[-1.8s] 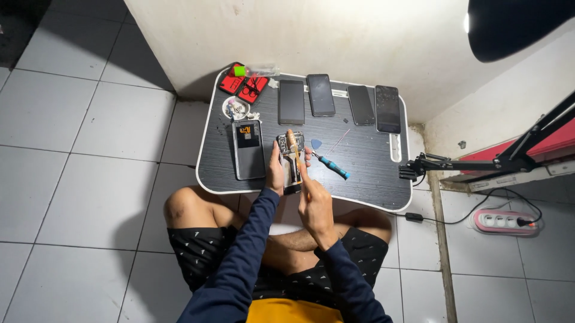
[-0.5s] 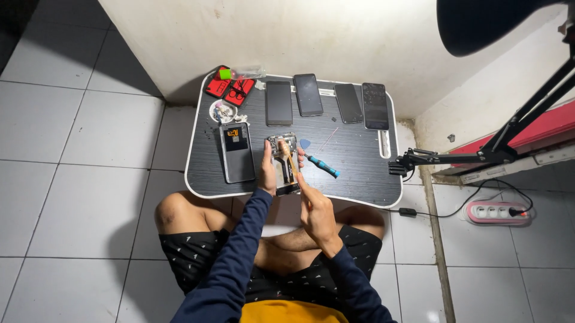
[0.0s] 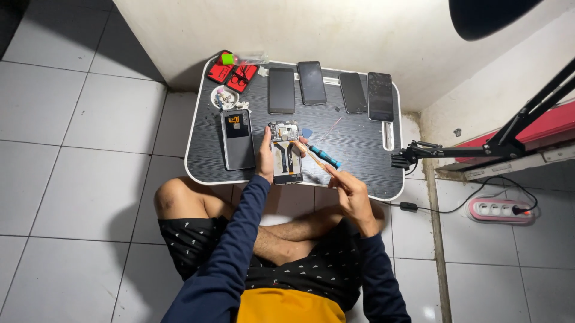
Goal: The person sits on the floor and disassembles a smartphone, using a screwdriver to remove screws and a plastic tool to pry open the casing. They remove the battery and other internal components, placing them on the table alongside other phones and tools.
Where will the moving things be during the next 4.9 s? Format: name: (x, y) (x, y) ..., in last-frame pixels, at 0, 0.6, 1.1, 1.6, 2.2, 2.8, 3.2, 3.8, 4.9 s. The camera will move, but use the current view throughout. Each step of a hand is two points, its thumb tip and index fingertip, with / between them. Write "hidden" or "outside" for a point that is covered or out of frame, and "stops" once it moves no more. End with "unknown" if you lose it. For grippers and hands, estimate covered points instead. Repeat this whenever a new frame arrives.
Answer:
opened smartphone with exposed internals: (286, 153) (286, 154) (283, 150) (283, 149) (282, 148) (283, 148) (280, 148) (283, 150) (249, 170)
orange toothbrush: (321, 163) (314, 190) (311, 210) (288, 227) (294, 197) (296, 196) (300, 192) (290, 204) (366, 148)
left hand: (268, 129)/(298, 131) (269, 128)/(298, 135) (263, 128)/(296, 132) (263, 127)/(294, 128) (261, 127)/(292, 127) (262, 127)/(292, 127) (259, 128)/(288, 127) (262, 127)/(293, 130) (223, 148)/(257, 139)
right hand: (335, 181)/(326, 166) (329, 214)/(320, 198) (318, 235)/(317, 218) (302, 243)/(294, 230) (302, 220)/(297, 204) (301, 218)/(297, 200) (304, 214)/(301, 195) (299, 224)/(294, 208) (369, 159)/(375, 152)

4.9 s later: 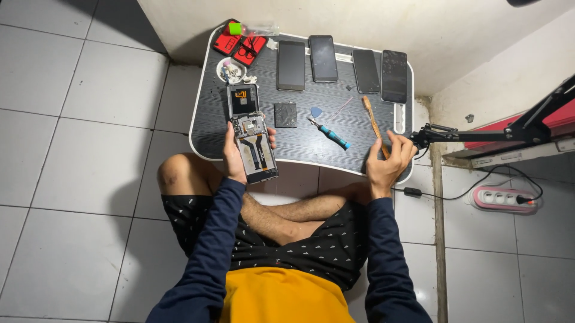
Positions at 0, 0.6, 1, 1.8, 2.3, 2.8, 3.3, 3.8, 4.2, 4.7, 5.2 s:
opened smartphone with exposed internals: (254, 147) (293, 131) (293, 130) (293, 128) (292, 128) (292, 128) (294, 123) stops
blue precision screwdriver: (331, 135) (343, 134) (354, 136) (358, 138) (358, 140) (357, 145) (353, 147) (345, 150) (344, 149) (339, 151) (338, 147)
left hand: (228, 123)/(264, 115) (278, 104)/(309, 108) (276, 105)/(307, 109) (274, 103)/(306, 104) (274, 103)/(305, 103) (274, 102)/(306, 102) (274, 98)/(306, 98) (273, 98)/(304, 98) stops
right hand: (379, 140)/(386, 132) (340, 135)/(342, 129) (351, 135)/(356, 129) (358, 134)/(359, 131) (362, 135)/(360, 134) (364, 137)/(359, 138) (359, 140)/(352, 140) (339, 145)/(337, 145) (337, 144)/(336, 144) (329, 148)/(330, 145) (332, 136)/(336, 144)

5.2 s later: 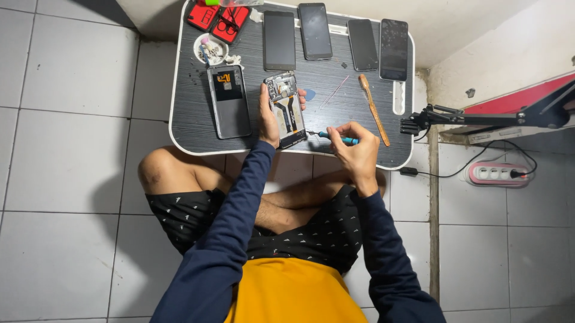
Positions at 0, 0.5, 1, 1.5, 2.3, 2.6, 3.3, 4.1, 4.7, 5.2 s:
right hand: (328, 127)/(333, 135) (322, 141)/(323, 135) (319, 139)/(318, 137) (321, 133)/(323, 125) (324, 131)/(324, 127) (329, 123)/(336, 135) (325, 122)/(335, 135) (320, 136)/(326, 127) (329, 124)/(331, 125) (326, 131)/(328, 132)

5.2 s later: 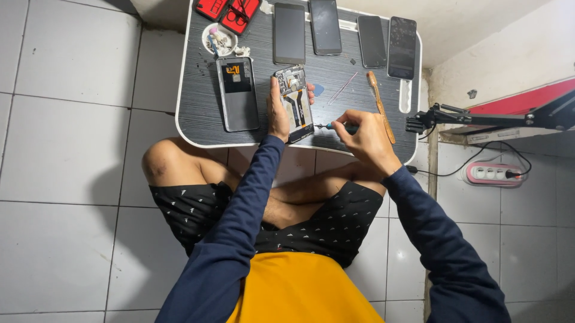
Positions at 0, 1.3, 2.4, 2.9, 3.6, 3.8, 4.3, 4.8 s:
opened smartphone with exposed internals: (295, 103) (294, 104) (294, 105) (293, 105) (293, 105) (294, 106) (294, 106) (311, 106)
blue precision screwdriver: (339, 127) (337, 128) (345, 140) (348, 139) (349, 143) (349, 142) (353, 135) (362, 132)
left hand: (274, 80)/(304, 81) (274, 81)/(302, 79) (273, 80)/(302, 80) (273, 80)/(302, 80) (273, 80)/(303, 82) (273, 80)/(301, 81) (274, 81)/(302, 81) (306, 77)/(320, 85)
right hand: (335, 126)/(336, 127) (337, 120)/(342, 128) (344, 138)/(343, 136) (356, 140)/(347, 140) (350, 140)/(347, 137) (351, 140)/(347, 138) (356, 136)/(354, 133) (366, 132)/(362, 130)

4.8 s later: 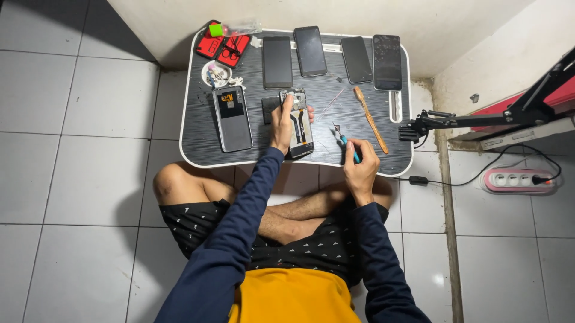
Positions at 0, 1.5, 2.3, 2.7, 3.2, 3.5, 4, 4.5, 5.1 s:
left hand: (289, 97)/(305, 103) (300, 109)/(284, 96) (339, 138)/(338, 135) (336, 132)/(334, 135) (337, 134)/(334, 135) (336, 133)/(334, 135) (336, 134)/(338, 134) (336, 131)/(342, 128) (315, 114)/(319, 107)
right hand: (350, 143)/(347, 141) (354, 145)/(349, 144) (354, 148)/(350, 147) (352, 148)/(349, 147) (353, 149)/(350, 148) (351, 149)/(349, 148) (338, 148)/(338, 141) (342, 133)/(337, 135) (338, 127)/(338, 128)

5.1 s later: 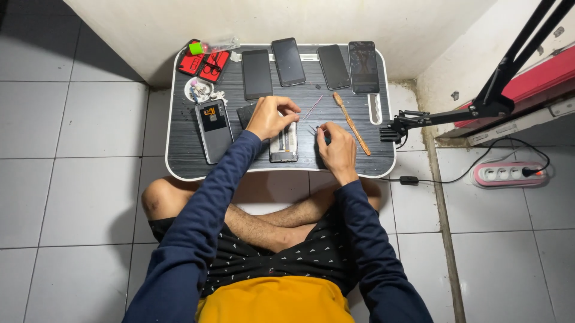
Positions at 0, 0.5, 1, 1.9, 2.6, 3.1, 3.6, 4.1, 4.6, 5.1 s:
blue precision screwdriver: (325, 135) (326, 135) (333, 137) (344, 141) (347, 139) stops
left hand: (296, 119)/(299, 111) (287, 121)/(289, 116) (290, 120)/(288, 118) (315, 115)/(317, 114) (318, 114)/(321, 111) (322, 124)/(325, 118) (323, 122)/(324, 118) stops
right hand: (319, 130)/(320, 131) (319, 130)/(320, 129) (322, 132)/(322, 133) (342, 139)/(342, 135) (345, 139)/(344, 134) stops

